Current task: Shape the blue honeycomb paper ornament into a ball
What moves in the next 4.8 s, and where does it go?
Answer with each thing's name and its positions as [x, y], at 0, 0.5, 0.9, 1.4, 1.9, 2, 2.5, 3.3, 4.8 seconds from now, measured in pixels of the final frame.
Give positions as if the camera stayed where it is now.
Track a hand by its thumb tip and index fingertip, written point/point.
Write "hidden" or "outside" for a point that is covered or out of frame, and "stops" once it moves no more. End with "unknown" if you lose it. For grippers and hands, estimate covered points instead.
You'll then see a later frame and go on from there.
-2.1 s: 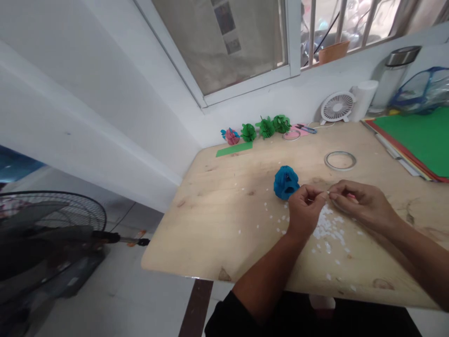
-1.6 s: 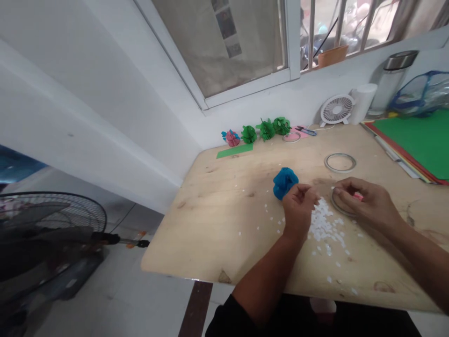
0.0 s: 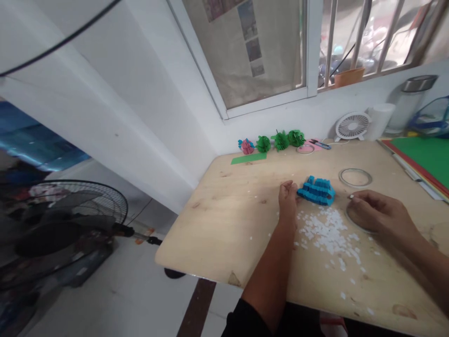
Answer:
blue honeycomb paper ornament: [316, 192] [319, 191] [321, 191] [321, 191] [320, 191] [320, 191] [319, 192] [318, 195] [326, 195]
left hand: [298, 184]/[294, 183] [310, 187]/[304, 182] [319, 196]/[316, 185] [320, 198]/[319, 185] [322, 199]/[321, 188] [323, 200]/[322, 188] [315, 193]/[315, 188] [305, 189]/[307, 186] [299, 180]/[302, 181]

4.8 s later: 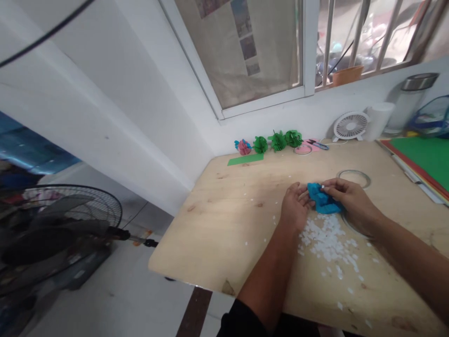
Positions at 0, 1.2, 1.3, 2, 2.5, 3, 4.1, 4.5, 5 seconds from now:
blue honeycomb paper ornament: [323, 199] [329, 199] [328, 198] [325, 198] [323, 195] [324, 196] [324, 196] [331, 200] [332, 202]
left hand: [296, 183]/[299, 185] [310, 185]/[309, 184] stops

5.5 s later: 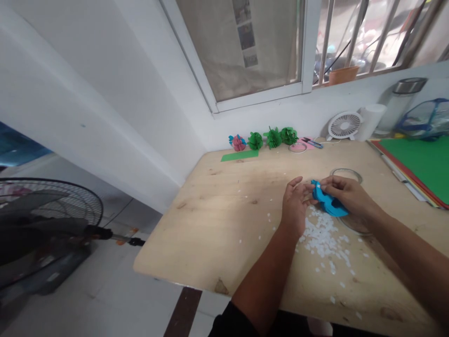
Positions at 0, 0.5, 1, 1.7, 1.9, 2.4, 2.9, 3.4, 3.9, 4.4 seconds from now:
left hand: [304, 182]/[301, 180] [299, 182]/[297, 181] [311, 187]/[300, 181] [315, 188]/[302, 181] [317, 191]/[302, 181] [317, 190]/[303, 181] [314, 190]/[301, 182] [317, 198]/[303, 183] [319, 208]/[304, 178] [318, 202]/[300, 176]
right hand: [317, 187]/[319, 188] [318, 185]/[319, 187] [312, 189]/[312, 192] [313, 192]/[308, 193] [312, 194]/[305, 194] [313, 193]/[314, 198] [320, 187]/[320, 190] [320, 184]/[326, 189] [318, 185]/[323, 187] [317, 187]/[320, 189]

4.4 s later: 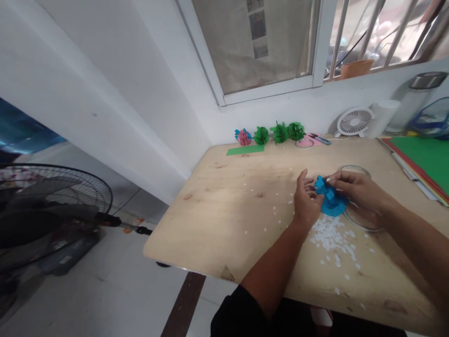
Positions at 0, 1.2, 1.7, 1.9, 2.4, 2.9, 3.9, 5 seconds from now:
blue honeycomb paper ornament: [330, 198] [330, 199] [322, 196] [321, 196] [321, 197] [318, 197] stops
left hand: [324, 197]/[307, 171] [333, 189]/[331, 189] [331, 197]/[317, 184] [326, 196]/[313, 183] [326, 197]/[313, 183] [324, 198]/[312, 183] stops
right hand: [326, 181]/[328, 184] [333, 187]/[333, 188] [334, 187]/[337, 187] [333, 191]/[330, 190] [332, 195]/[325, 195] [330, 198]/[321, 197] [329, 198]/[321, 197] [327, 201]/[319, 199]

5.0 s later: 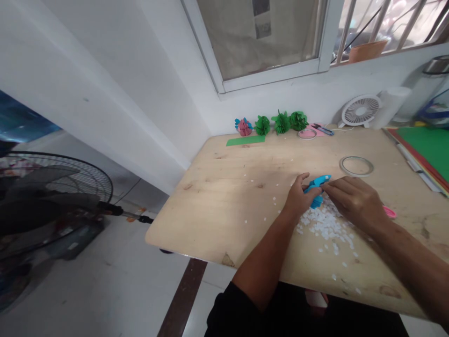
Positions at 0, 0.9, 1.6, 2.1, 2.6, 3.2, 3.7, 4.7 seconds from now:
blue honeycomb paper ornament: [317, 189] [316, 183] [324, 183] [327, 183] [327, 182] [327, 182] [326, 182] [333, 187]
left hand: [323, 190]/[311, 175] [322, 186]/[308, 170] [326, 192]/[318, 170] [327, 192]/[320, 169] [326, 191]/[319, 169] [325, 191]/[318, 169] [326, 190]/[318, 169] [331, 195]/[328, 174]
right hand: [328, 192]/[320, 190] [328, 183]/[325, 183] [325, 186]/[329, 185] [325, 186]/[330, 187] [326, 190]/[330, 186] [327, 189]/[331, 186] [325, 188]/[329, 185] [335, 178]/[335, 176]

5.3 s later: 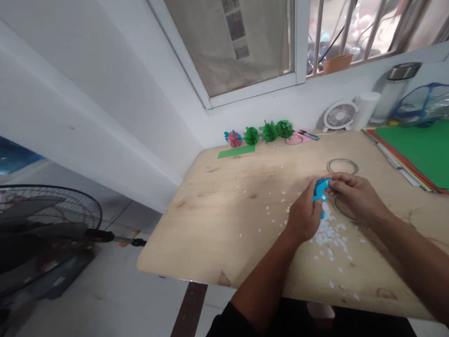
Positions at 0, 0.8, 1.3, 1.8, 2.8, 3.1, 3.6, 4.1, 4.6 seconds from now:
left hand: [320, 200]/[316, 179] [319, 199]/[315, 180] [319, 200]/[315, 180] [315, 197]/[308, 179] stops
right hand: [323, 183]/[325, 180] [325, 183]/[326, 180] [322, 183]/[323, 181] [320, 186]/[320, 176] [314, 194]/[313, 175] stops

